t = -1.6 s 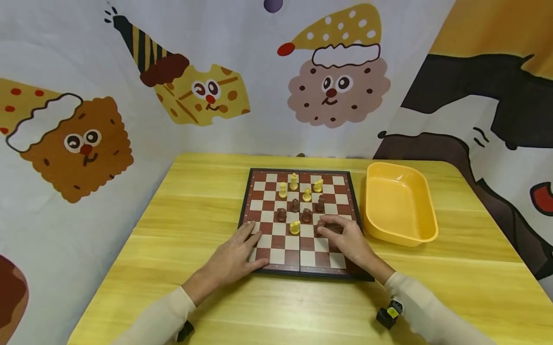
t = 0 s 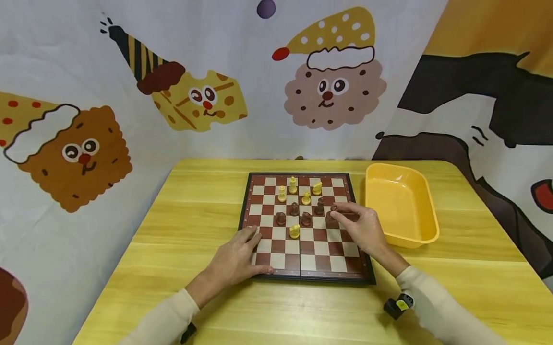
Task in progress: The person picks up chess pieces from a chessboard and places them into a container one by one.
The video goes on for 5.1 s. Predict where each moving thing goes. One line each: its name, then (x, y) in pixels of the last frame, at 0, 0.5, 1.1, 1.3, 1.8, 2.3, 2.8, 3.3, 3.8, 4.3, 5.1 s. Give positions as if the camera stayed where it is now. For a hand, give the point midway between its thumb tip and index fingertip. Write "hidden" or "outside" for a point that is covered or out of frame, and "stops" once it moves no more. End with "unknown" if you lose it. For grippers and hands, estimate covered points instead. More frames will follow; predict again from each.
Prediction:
dark brown chess pawn: (332, 214) (349, 207) (353, 203) (361, 198) (380, 196) (389, 198) (390, 198) (388, 201) (390, 201) (394, 198) (378, 226)
right hand: (334, 210) (352, 205) (356, 201) (365, 194) (385, 193) (394, 193) (395, 193) (393, 197) (395, 196) (399, 194) (399, 190)

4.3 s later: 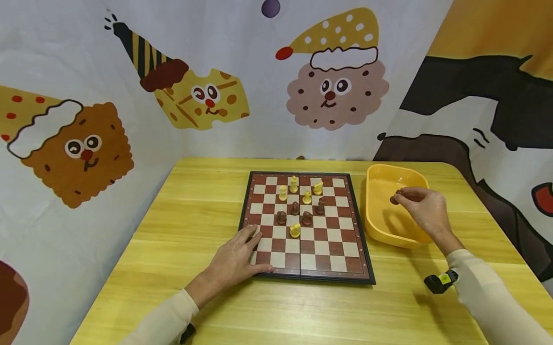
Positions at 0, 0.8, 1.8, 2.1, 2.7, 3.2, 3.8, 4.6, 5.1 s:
dark brown chess pawn: (395, 199) (378, 227) stops
tall dark brown chess piece: (320, 207) (320, 207) (320, 207) (320, 207) (320, 207) (320, 207) (319, 207) (323, 196) (327, 194)
right hand: (400, 195) (400, 191) (361, 191) (346, 192) (331, 194) (324, 200) (322, 202) (327, 191) (331, 190)

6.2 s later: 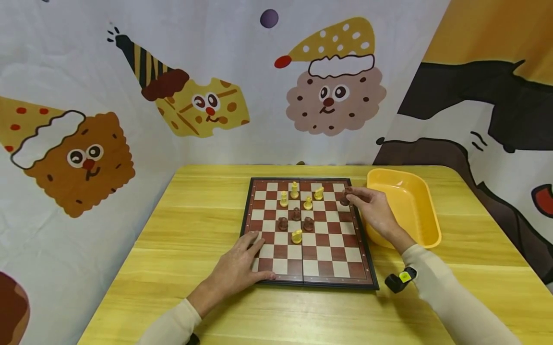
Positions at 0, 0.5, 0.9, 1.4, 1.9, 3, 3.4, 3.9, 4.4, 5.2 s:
tall dark brown chess piece: (346, 197) (352, 196) (356, 197) (365, 198) (371, 199) (376, 196) (377, 198) (382, 198) (383, 200) (391, 204)
right hand: (349, 192) (355, 192) (360, 193) (367, 193) (374, 194) (381, 192) (381, 194) (386, 194) (386, 196) (395, 199)

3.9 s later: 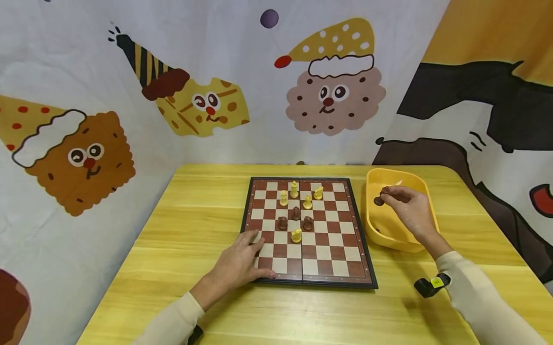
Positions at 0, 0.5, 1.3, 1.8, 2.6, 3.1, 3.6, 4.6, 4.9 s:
tall dark brown chess piece: (381, 197) (381, 200) (390, 203) (391, 204) (391, 207) (398, 211) stops
right hand: (386, 193) (386, 195) (394, 199) (394, 200) (396, 202) (397, 198) (387, 195) (351, 201) (331, 204)

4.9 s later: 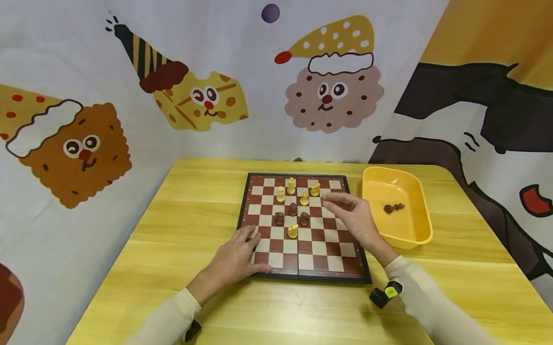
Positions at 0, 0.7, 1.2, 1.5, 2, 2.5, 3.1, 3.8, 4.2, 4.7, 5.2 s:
stout dark brown chess piece: (304, 219) (304, 219) (304, 220) (305, 220) (306, 220) (310, 211) (318, 210) (325, 211) (327, 213) (330, 208) (342, 203)
right hand: (328, 200) (306, 216) (305, 217) (305, 216) (306, 216) (311, 207) (319, 207) (325, 207) (327, 209) (332, 206) (345, 197)

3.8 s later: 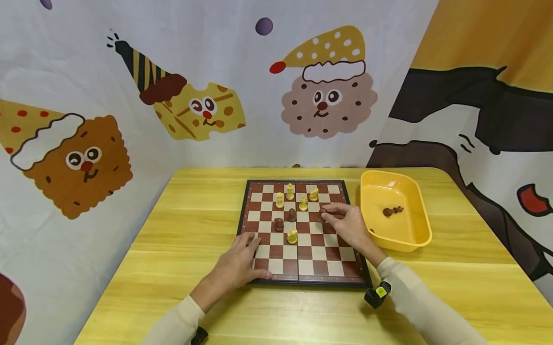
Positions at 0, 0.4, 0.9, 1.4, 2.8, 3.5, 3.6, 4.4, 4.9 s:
stout dark brown chess piece: (323, 215) (325, 217) (327, 212) (339, 206) (359, 199) (376, 201) (377, 202) (381, 205) (382, 210)
right hand: (323, 212) (325, 213) (330, 210) (342, 201) (363, 194) (381, 195) (381, 197) (385, 201) (391, 200)

